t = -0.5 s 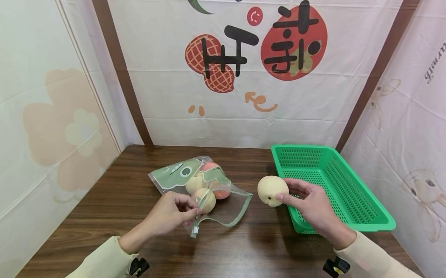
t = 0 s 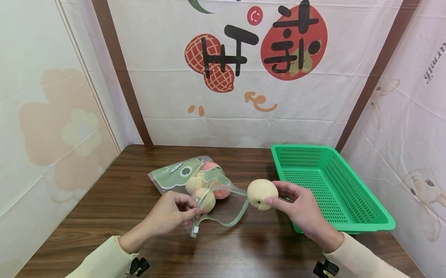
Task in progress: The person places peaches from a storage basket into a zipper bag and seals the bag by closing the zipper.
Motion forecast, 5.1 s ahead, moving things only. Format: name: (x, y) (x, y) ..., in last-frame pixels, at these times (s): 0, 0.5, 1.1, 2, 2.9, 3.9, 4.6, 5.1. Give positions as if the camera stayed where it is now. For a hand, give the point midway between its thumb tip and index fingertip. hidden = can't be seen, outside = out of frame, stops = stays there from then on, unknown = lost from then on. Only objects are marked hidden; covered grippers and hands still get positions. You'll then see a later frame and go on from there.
pale yellow peach: (262, 195) (250, 204) (236, 208) (226, 209) (221, 203) stops
right hand: (258, 192) (246, 200) (231, 206) (219, 207) (214, 204) (215, 209) (225, 207) (239, 200)

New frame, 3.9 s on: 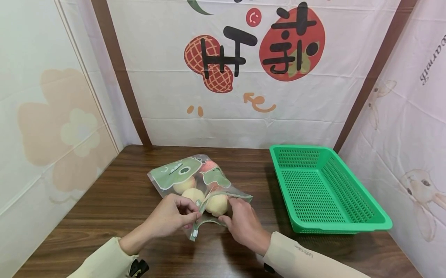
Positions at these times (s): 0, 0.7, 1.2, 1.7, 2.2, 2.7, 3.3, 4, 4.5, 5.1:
pale yellow peach: (217, 204) (217, 204) (217, 204) (217, 204) (217, 204) (217, 204) (214, 205) (213, 206) (212, 209) (214, 215)
clear zipper bag with green cartoon print: (198, 189) (198, 189) (198, 190) (199, 189) (198, 190) (198, 190) (198, 191) (198, 193) (200, 195) (206, 198)
left hand: (191, 217) (190, 218) (190, 219) (189, 219) (188, 220) (187, 221) (181, 238) (166, 250) (153, 247) (148, 245)
right hand: (214, 209) (224, 207) (237, 200) (242, 196) (242, 197) (241, 200) (240, 204) (243, 206) (249, 214) (255, 228)

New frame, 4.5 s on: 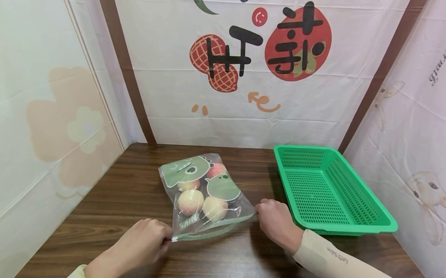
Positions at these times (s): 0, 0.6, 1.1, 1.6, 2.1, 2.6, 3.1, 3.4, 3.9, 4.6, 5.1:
pale yellow peach: (215, 208) (218, 214) (217, 218) stops
left hand: (157, 244) (152, 241) (147, 240) (148, 240) (151, 239) (154, 236) (153, 237) (153, 238) stops
right hand: (252, 213) (258, 228) (256, 240) (247, 246) (211, 234) (188, 229) (175, 231) (172, 233) (168, 235) (162, 237) (162, 236)

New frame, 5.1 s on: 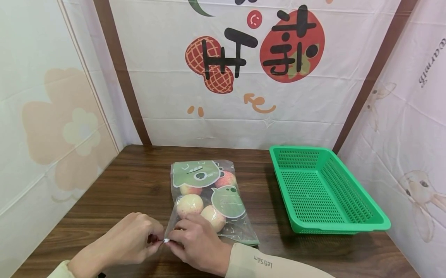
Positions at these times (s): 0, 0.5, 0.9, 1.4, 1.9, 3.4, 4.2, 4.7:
left hand: (148, 244) (144, 246) (144, 246) (144, 244) (142, 245) (137, 243) stops
right hand: (158, 239) (162, 242) (167, 243) (172, 243) (176, 241) (192, 243) (201, 243) (207, 243)

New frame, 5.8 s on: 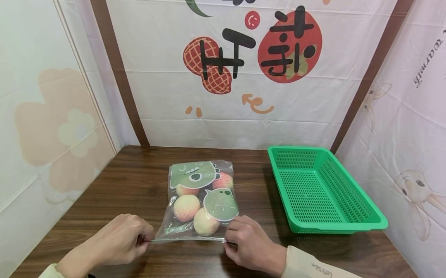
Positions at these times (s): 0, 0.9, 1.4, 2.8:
right hand: (219, 244) (226, 242) (230, 241) (239, 241)

